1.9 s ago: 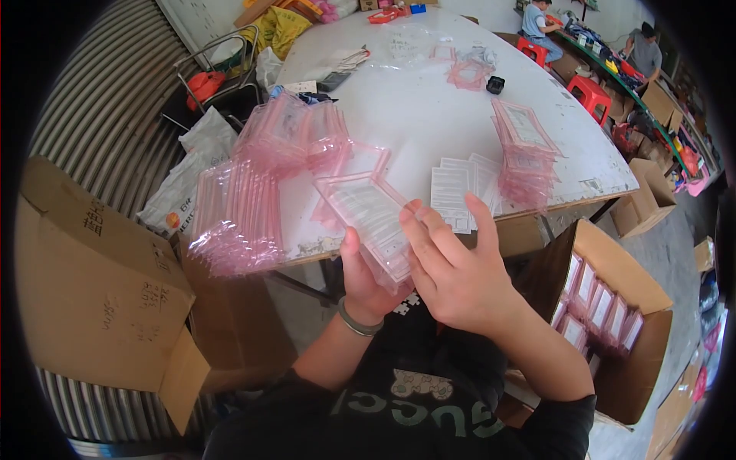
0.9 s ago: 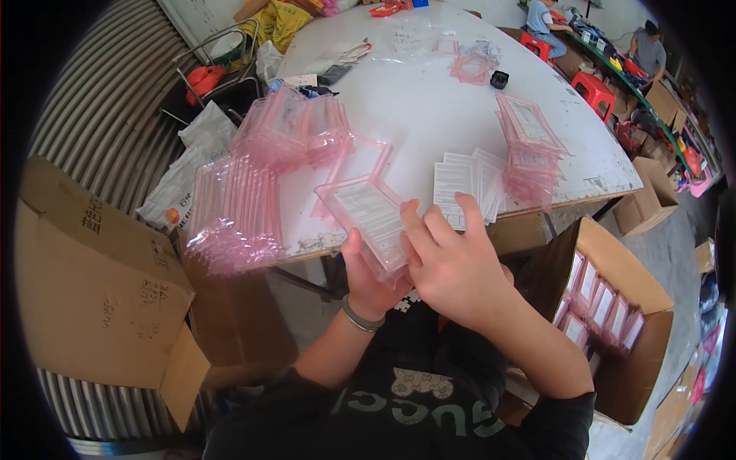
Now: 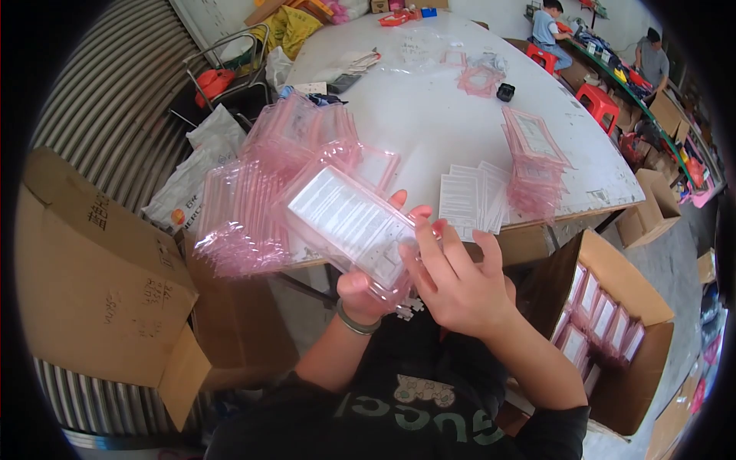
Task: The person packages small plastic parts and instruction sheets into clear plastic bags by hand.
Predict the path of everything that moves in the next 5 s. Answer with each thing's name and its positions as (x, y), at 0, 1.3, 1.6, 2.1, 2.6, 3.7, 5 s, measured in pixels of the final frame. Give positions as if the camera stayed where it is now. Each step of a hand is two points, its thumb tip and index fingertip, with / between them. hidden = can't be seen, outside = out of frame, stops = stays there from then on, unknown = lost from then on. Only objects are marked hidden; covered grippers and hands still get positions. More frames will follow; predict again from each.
clear bag with pink frame: (348, 224) (346, 228) (336, 239) (336, 242) (385, 220) (533, 134) (533, 134)
white printed instruction sheet: (350, 222) (344, 225) (338, 240) (338, 242) (384, 218) (533, 132) (533, 132)
clear bag with pink frame: (371, 171) (371, 171) (371, 171) (371, 171) hidden (360, 179) (339, 218)
left hand: (364, 281)/(398, 193) (357, 274)/(385, 181) (369, 314)/(381, 191) (379, 323)/(395, 209) (411, 276)/(416, 210) (345, 196)/(359, 179) (321, 219)/(349, 189)
right hand: (424, 267)/(418, 247) (422, 288)/(423, 268) (416, 284)/(408, 262) (411, 290)/(403, 277) (469, 267)/(470, 257) (407, 257)/(417, 217) (374, 320)/(383, 263)

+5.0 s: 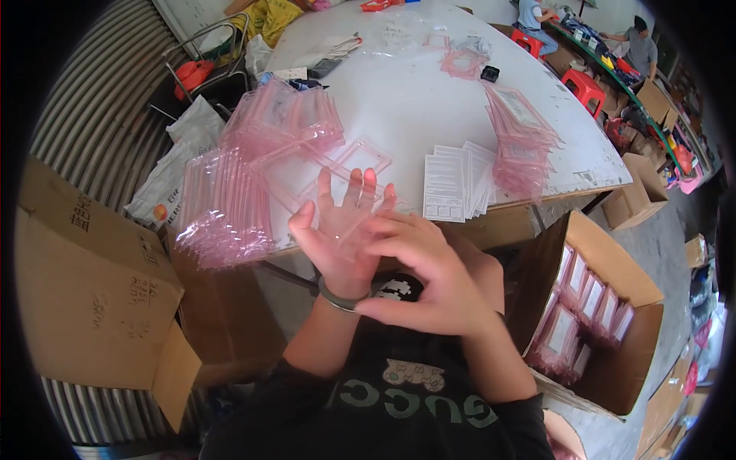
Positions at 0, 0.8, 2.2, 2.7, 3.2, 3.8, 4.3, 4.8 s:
clear bag with pink frame: (322, 198) (330, 201) (329, 191) (337, 193) (321, 190) (339, 196) (338, 194) (355, 195)
white printed instruction sheet: (443, 186) (443, 186) (443, 186) (443, 186) (443, 189) (446, 179) (394, 228) (382, 238)
left hand: (303, 202)/(332, 170) (308, 212)/(328, 166) (285, 205)/(346, 153) (296, 200)/(357, 164) (281, 184)/(340, 169) (295, 184)/(357, 170) (297, 184)/(364, 165) (308, 192)/(385, 171)
right hand: (362, 304)/(369, 244) (343, 313)/(352, 222) (341, 287)/(334, 204) (346, 268)/(344, 224) (445, 225)/(446, 202) (464, 203)/(462, 195) (462, 262)/(466, 239) (410, 272)/(401, 249)

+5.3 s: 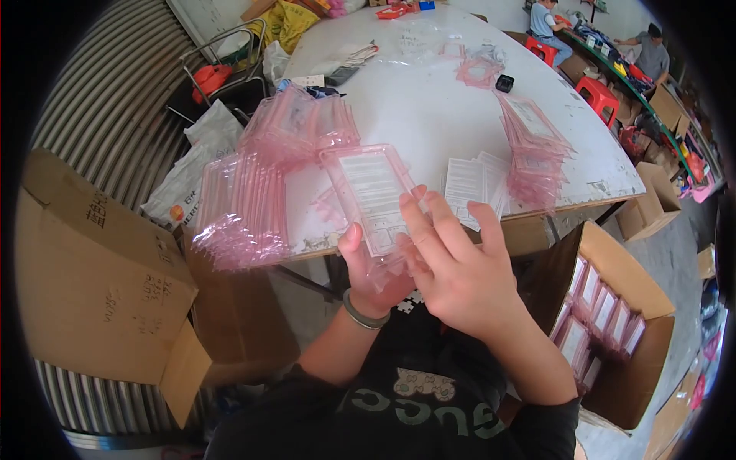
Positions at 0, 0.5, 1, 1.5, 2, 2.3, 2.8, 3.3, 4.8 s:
clear bag with pink frame: (371, 207) (372, 205) (430, 159) (543, 120) stops
white printed instruction sheet: (375, 200) (371, 198) (430, 157) (543, 118) stops
clear bag with pink frame: (330, 207) (330, 207) (330, 207) (355, 196) (373, 209) (368, 211) (354, 210) (359, 207) (347, 205)
left hand: (345, 223)/(405, 187) (338, 233)/(399, 178) (357, 187)/(412, 167) (345, 197)/(331, 189) (348, 205)/(399, 191) (346, 204)/(391, 192) (353, 221)/(387, 184) (351, 239)/(394, 181) (304, 201)/(367, 184)
right hand: (421, 257)/(424, 239) (418, 259)/(428, 243) (486, 213)/(479, 177) (474, 200)/(479, 163) (414, 244)/(410, 224) (404, 257)/(409, 236) (373, 305)/(382, 229) (367, 318)/(368, 232) (487, 208)/(488, 203)

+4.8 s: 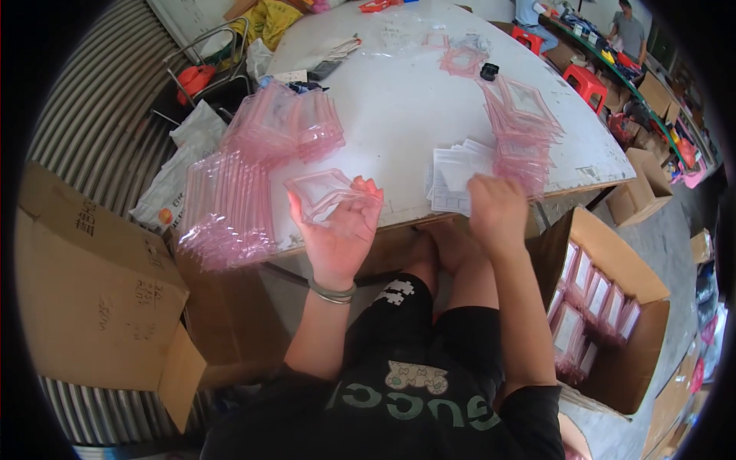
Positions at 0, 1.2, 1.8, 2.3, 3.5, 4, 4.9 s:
clear bag with pink frame: (330, 198) (333, 192) (338, 193) (336, 197) (354, 203) (507, 74) (445, 96)
white printed instruction sheet: (459, 172) (368, 250) (359, 217) (342, 195) (354, 197) (507, 71) (446, 93)
clear bag with pink frame: hidden hidden hidden (267, 117) (267, 117) (267, 117) (281, 99)
left hand: (285, 196)/(349, 176) (281, 198)/(362, 171) (289, 204)/(365, 171) (311, 221)/(373, 179) (311, 210)/(379, 178) (339, 169)/(334, 150) (286, 108)/(279, 105)
right hand: (473, 195)/(473, 190) (431, 274)/(434, 257) (404, 251)/(400, 231) (390, 248)/(394, 221) (380, 269)/(366, 236) (534, 124)/(532, 85) (466, 234)/(468, 219)

